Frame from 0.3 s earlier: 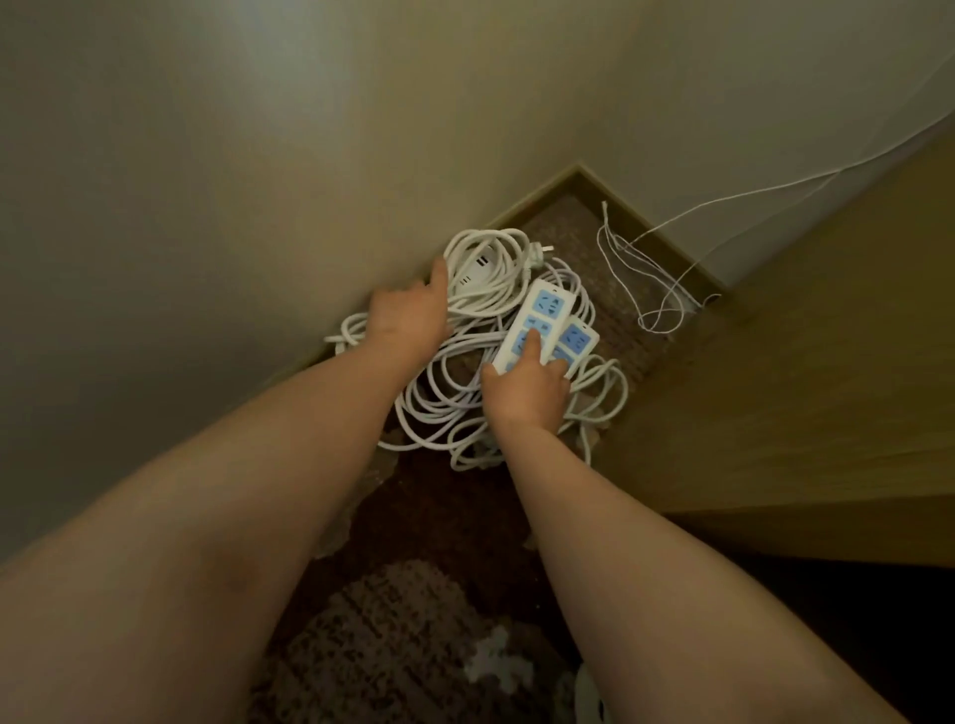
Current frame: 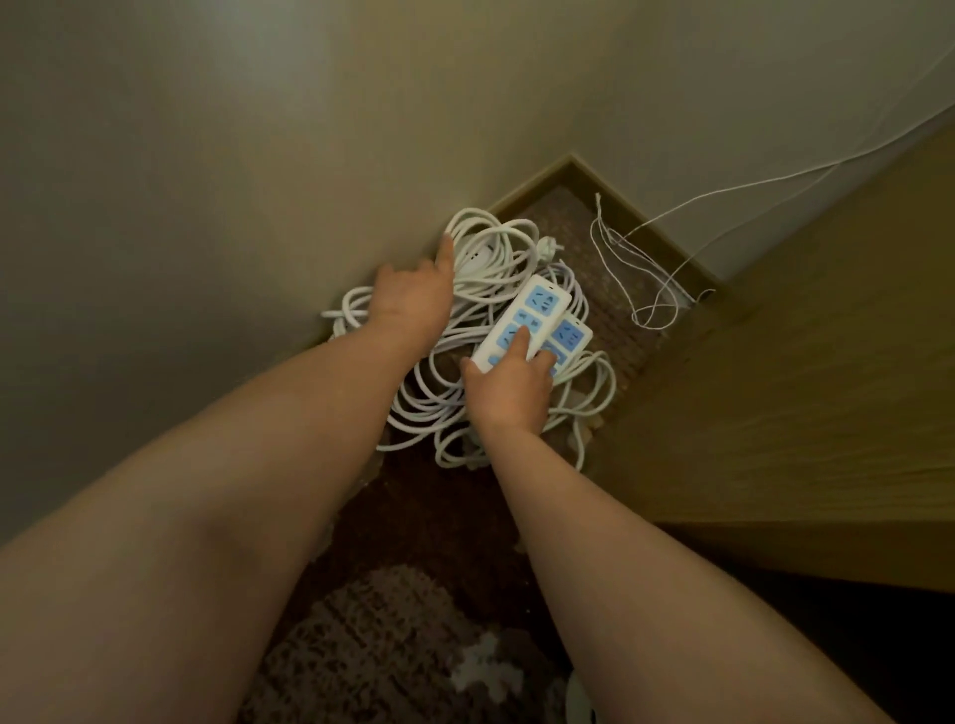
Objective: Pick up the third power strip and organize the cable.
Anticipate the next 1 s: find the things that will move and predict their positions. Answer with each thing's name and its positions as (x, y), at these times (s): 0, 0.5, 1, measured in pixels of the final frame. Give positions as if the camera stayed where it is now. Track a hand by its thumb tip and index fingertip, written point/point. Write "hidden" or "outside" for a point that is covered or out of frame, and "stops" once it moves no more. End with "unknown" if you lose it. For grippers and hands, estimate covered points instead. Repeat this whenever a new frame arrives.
white power strip with coiled cable: (475, 264) (468, 278) (456, 277)
left hand: (424, 293)/(440, 233) (433, 338)/(431, 278) (400, 352)/(398, 296)
right hand: (468, 353)/(529, 328) (474, 357)/(526, 328) (496, 354)/(506, 327)

